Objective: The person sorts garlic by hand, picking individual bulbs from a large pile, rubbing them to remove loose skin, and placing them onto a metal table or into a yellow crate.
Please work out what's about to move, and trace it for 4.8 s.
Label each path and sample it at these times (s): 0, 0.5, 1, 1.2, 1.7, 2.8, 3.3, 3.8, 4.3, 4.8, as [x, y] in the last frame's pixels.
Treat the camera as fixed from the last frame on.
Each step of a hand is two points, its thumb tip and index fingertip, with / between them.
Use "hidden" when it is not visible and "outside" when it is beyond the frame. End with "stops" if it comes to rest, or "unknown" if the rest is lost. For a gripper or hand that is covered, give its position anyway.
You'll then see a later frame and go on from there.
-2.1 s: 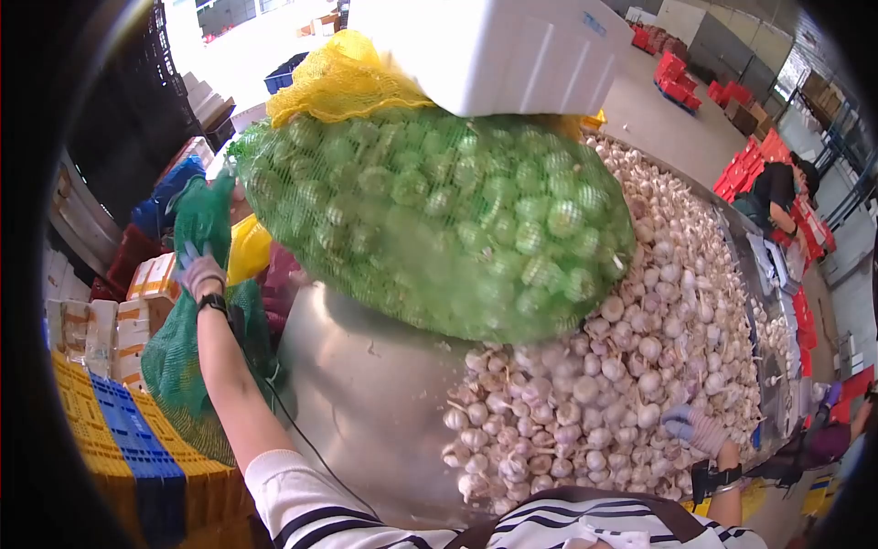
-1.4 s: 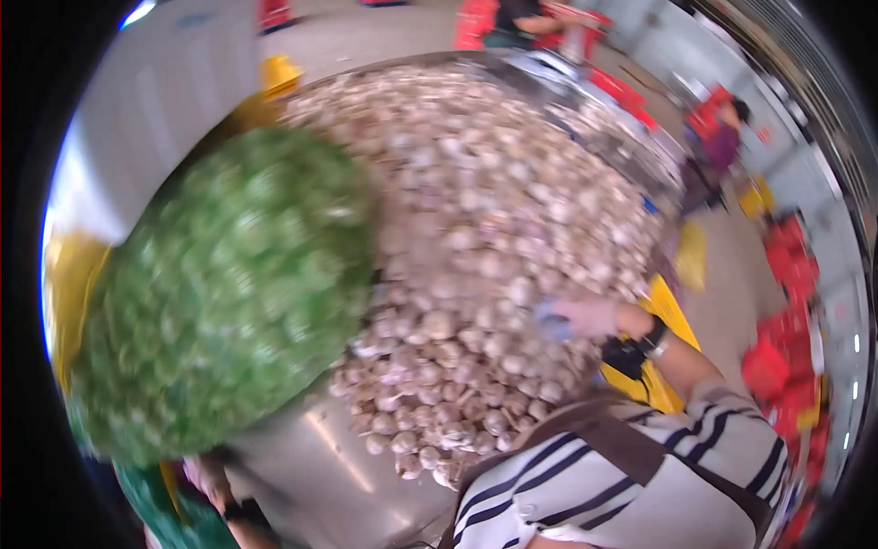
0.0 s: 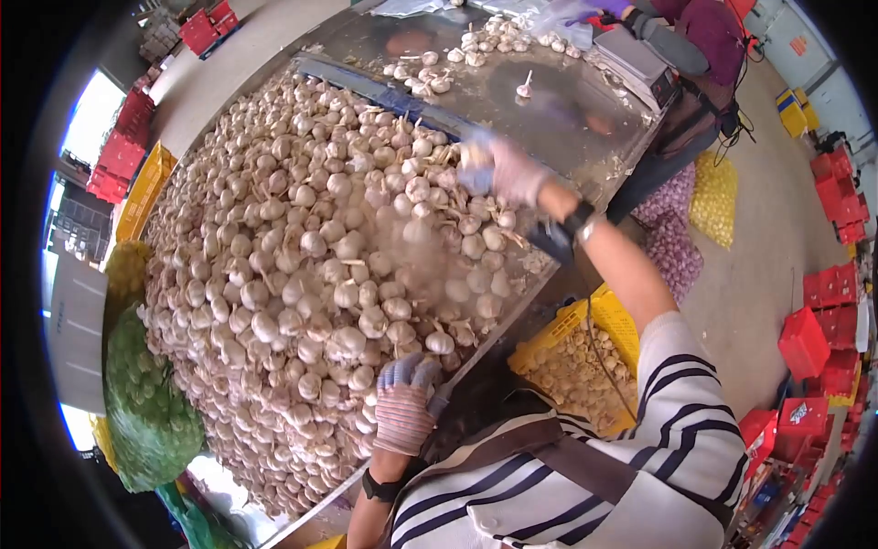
garlic bulb: hidden [493, 234] [548, 238] hidden hidden hidden hidden hidden hidden hidden
garlic bulb: hidden hidden hidden hidden [424, 215] [453, 82] [442, 68] stops
garlic bulb: hidden hidden hidden hidden hidden hidden [459, 237] [404, 282] [428, 241] hidden
garlic bulb: hidden hidden hidden hidden hidden hidden [472, 196] [466, 227] [456, 229] hidden
left hand: [444, 388]/[433, 364] [412, 339]/[399, 291] [478, 340]/[461, 290] [461, 328]/[453, 289] [427, 264]/[449, 268] [445, 218]/[427, 183] [471, 271]/[474, 254] [385, 258]/[401, 248] [398, 229]/[401, 217] [439, 252]/[439, 239]
right hand: [457, 176]/[459, 138] [487, 256]/[490, 253] [543, 243]/[551, 231] [587, 302]/[587, 288] [487, 241]/[491, 227] [465, 125]/[464, 107] [472, 208]/[473, 181] [466, 233]/[465, 212] [468, 203]/[438, 228] [444, 136]/[444, 139]

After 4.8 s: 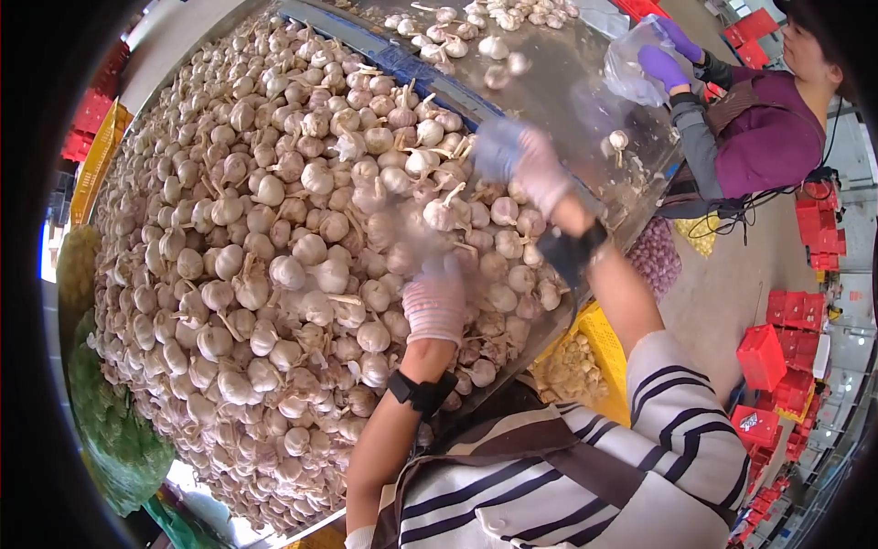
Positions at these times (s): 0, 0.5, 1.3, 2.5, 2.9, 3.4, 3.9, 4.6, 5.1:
garlic bulb: hidden hidden [400, 335] [438, 391] [428, 357] hidden hidden hidden hidden
left hand: [447, 282]/[446, 262] [449, 314]/[451, 283] [391, 339]/[382, 301] [437, 378]/[442, 374] [411, 335]/[430, 325] [458, 378]/[449, 352] [434, 337]/[412, 311] [484, 373]/[486, 365] [569, 423]/[578, 394]
right hand: [483, 140]/[478, 141] [448, 246]/[441, 231] [477, 302]/[452, 271] [556, 340]/[527, 330] [453, 242]/[449, 224] [473, 318]/[486, 300] [501, 274]/[470, 293] [473, 235]/[467, 221] [525, 334]/[518, 307]

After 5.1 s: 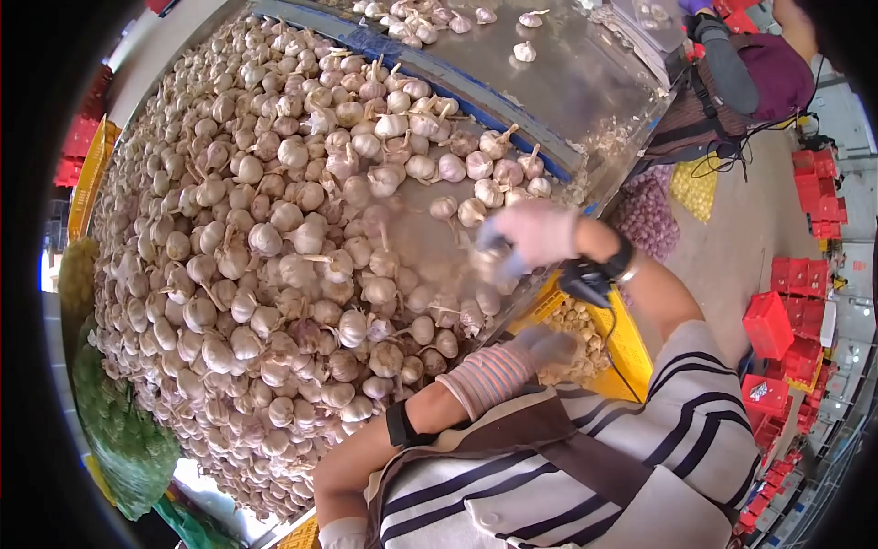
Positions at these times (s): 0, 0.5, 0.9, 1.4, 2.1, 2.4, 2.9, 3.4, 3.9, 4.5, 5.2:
garlic bulb: hidden hidden [451, 275] [452, 147] hidden hidden hidden hidden hidden hidden hidden
garlic bulb: hidden hidden hidden hidden hidden [409, 229] [414, 261] [456, 132] hidden hidden hidden
garlic bulb: hidden hidden hidden hidden hidden [469, 196] [450, 196] [430, 158] hidden hidden hidden
left hand: [553, 377]/[561, 345] [440, 272]/[442, 266] [424, 264]/[432, 257] [460, 239]/[427, 189] [454, 213]/[447, 198] [419, 223]/[417, 213] [437, 284]/[399, 238] [428, 284]/[405, 237] [352, 390]/[304, 362] [256, 453]/[231, 451] [368, 397]/[338, 361]
right hand: [499, 282]/[492, 256] [465, 228]/[461, 202] [436, 228]/[431, 208] [497, 106]/[457, 126] [474, 197]/[474, 180] [474, 196]/[473, 177] [448, 208]/[439, 187] [464, 171]/[446, 138] [381, 344]/[340, 354] [281, 429]/[270, 426] [423, 361]/[353, 348]

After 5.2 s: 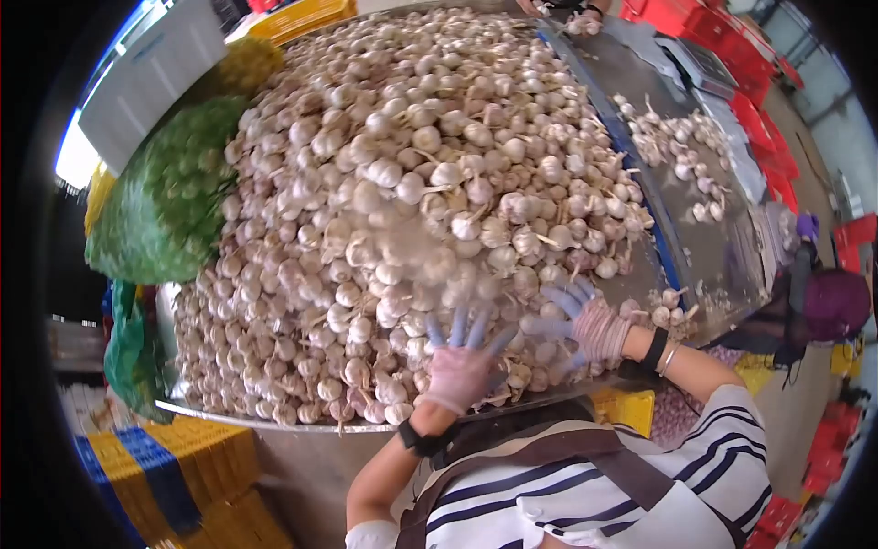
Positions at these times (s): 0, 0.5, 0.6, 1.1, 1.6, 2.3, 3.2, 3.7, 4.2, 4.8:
long blue and grey divider bar: [617, 137] [617, 137] [617, 137] [617, 137] [617, 137] [633, 171] [624, 173] [651, 202] stops
garlic bulb: hidden hidden hidden hidden hidden hidden hidden hidden [588, 335] [646, 284]
left hand: [501, 368]/[511, 325] [370, 326]/[385, 300] [348, 331]/[364, 301] [588, 321]/[594, 304] [560, 365]/[563, 336] [651, 197]/[647, 191] [620, 222]/[617, 210] [562, 316]/[568, 302] [596, 363]/[592, 328] [548, 343]/[543, 314]
right hand: [560, 368]/[527, 324] [431, 364]/[400, 358] [410, 366]/[388, 359] [670, 268]/[677, 252] [599, 347]/[601, 316] [663, 268]/[678, 255] [612, 302]/[631, 283] [580, 304]/[585, 287] [594, 319]/[593, 308] [659, 274]/[633, 277]

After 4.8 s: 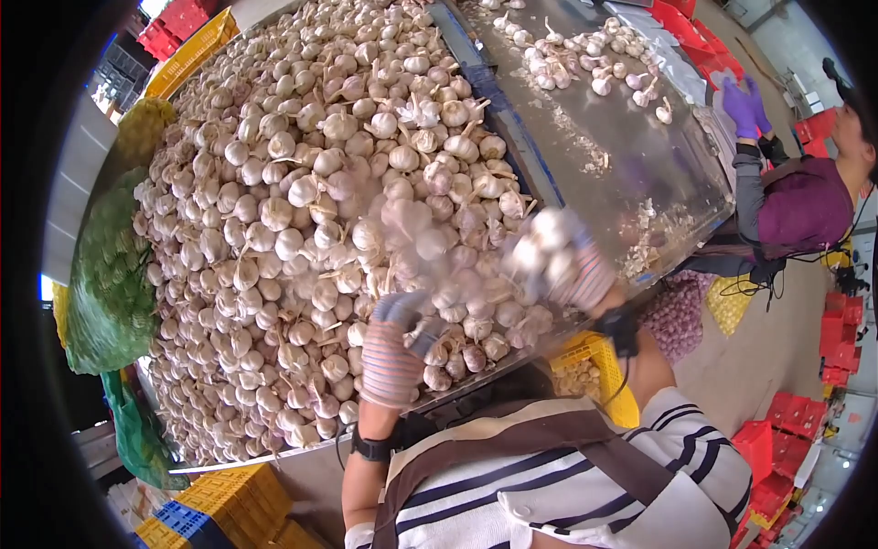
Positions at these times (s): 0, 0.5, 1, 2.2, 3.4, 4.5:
left hand: [442, 327]/[427, 296] [438, 317]/[426, 281] [435, 311]/[436, 283] [483, 300]/[486, 280] [494, 285]/[491, 263] [456, 325]/[450, 276]
right hand: [564, 211]/[530, 223] [454, 305]/[452, 270] [524, 324]/[526, 296] [522, 294]/[516, 263] [553, 234]/[515, 239] [486, 337]/[488, 317]

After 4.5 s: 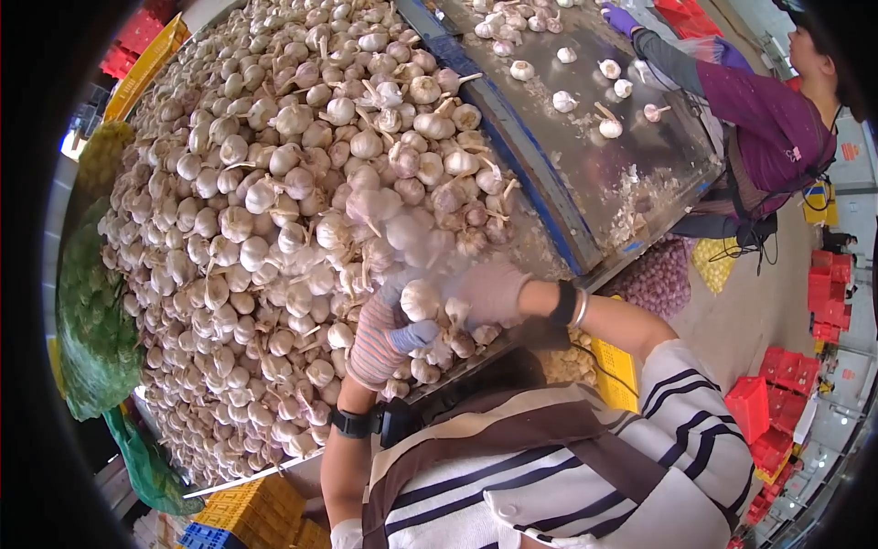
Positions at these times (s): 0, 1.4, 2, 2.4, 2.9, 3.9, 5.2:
garlic bulb: [420, 299] [456, 318] [438, 314] [458, 324] hidden hidden hidden
left hand: [435, 328]/[424, 272] [471, 345]/[460, 286] [457, 335]/[447, 295] [472, 343]/[459, 298] [489, 271]/[488, 248] [474, 322]/[443, 268] [416, 259]/[433, 265]
right hand: [471, 326]/[471, 304] [557, 329]/[545, 302] [512, 324]/[509, 306] [524, 258]/[509, 283] [527, 227]/[517, 197] [504, 221]/[478, 208] [569, 285]/[555, 246]

